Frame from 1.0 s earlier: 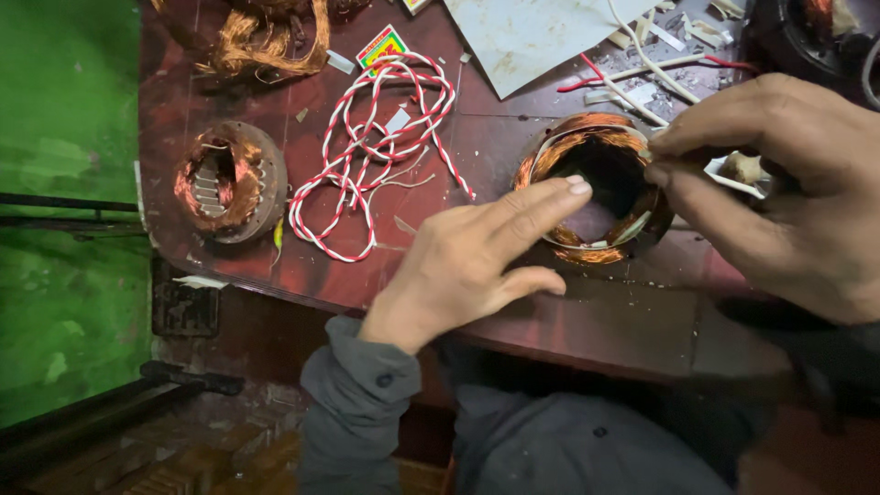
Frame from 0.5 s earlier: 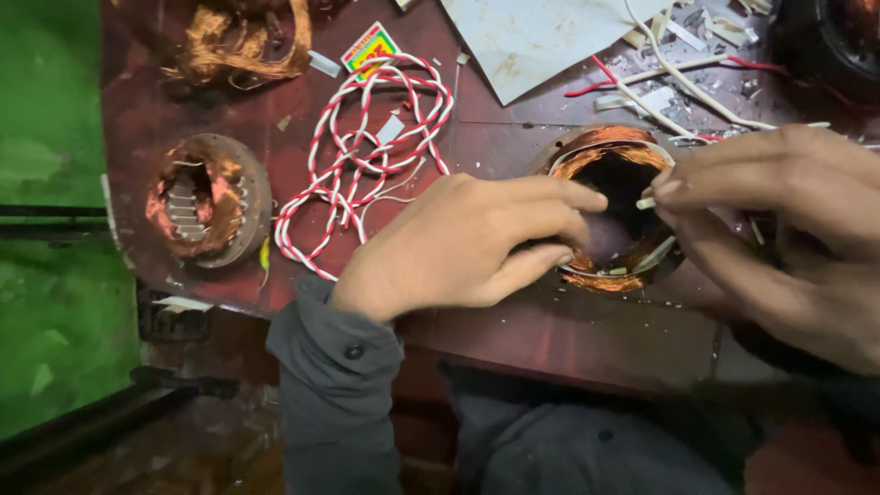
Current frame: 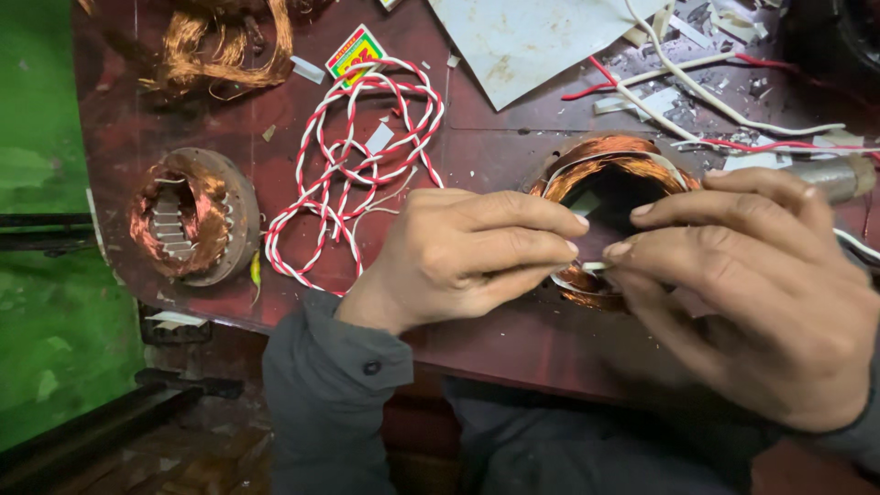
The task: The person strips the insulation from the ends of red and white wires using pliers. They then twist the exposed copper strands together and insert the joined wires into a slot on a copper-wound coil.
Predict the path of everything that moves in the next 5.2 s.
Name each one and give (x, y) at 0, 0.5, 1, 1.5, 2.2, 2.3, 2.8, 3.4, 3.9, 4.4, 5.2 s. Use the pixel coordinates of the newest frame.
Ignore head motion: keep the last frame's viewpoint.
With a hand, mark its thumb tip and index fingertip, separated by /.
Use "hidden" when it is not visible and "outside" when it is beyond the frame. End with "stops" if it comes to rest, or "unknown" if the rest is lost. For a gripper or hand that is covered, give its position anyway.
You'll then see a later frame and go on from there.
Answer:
short white insulation sleeve: (593, 267) (589, 260) (588, 263) (585, 262) (575, 256) (575, 256) (575, 275) (558, 276) (560, 274) (556, 276) (551, 281)
left hand: (554, 264)/(563, 250) (556, 261)/(565, 247) (560, 272)/(572, 255) (571, 265)/(572, 244) (570, 268)/(572, 224) (571, 268)/(570, 231) (555, 269)/(565, 250) (543, 280)/(560, 249) (516, 218)/(516, 199) (501, 306)/(525, 286) (270, 483)/outside
right hand: (621, 275)/(628, 246) (612, 272)/(624, 248) (607, 282)/(617, 256) (601, 271)/(610, 244) (593, 262)/(614, 230) (595, 262)/(613, 229) (584, 292)/(604, 242) (571, 286)/(581, 275) (571, 283)/(579, 269) (567, 297)/(586, 255) (658, 267)/(710, 217)

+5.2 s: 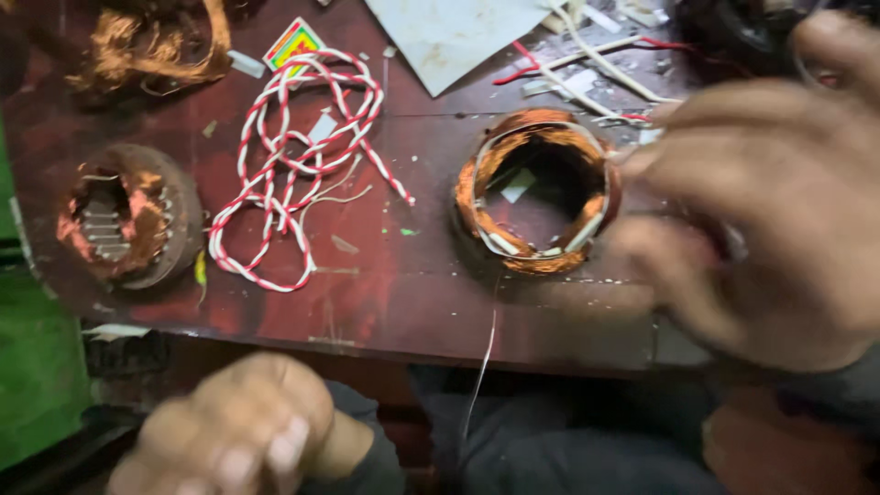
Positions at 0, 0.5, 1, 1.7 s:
white insulated wire piece: (616, 67) (616, 67) (613, 37) (567, 37)
left hand: (241, 459)/(214, 482) (523, 48)/(512, 34) (497, 29)/(487, 14) (523, 78)/(495, 65)
right hand: (607, 218)/(647, 165) (757, 92)/(749, 77) (720, 115)/(715, 94) (731, 64)/(739, 67)

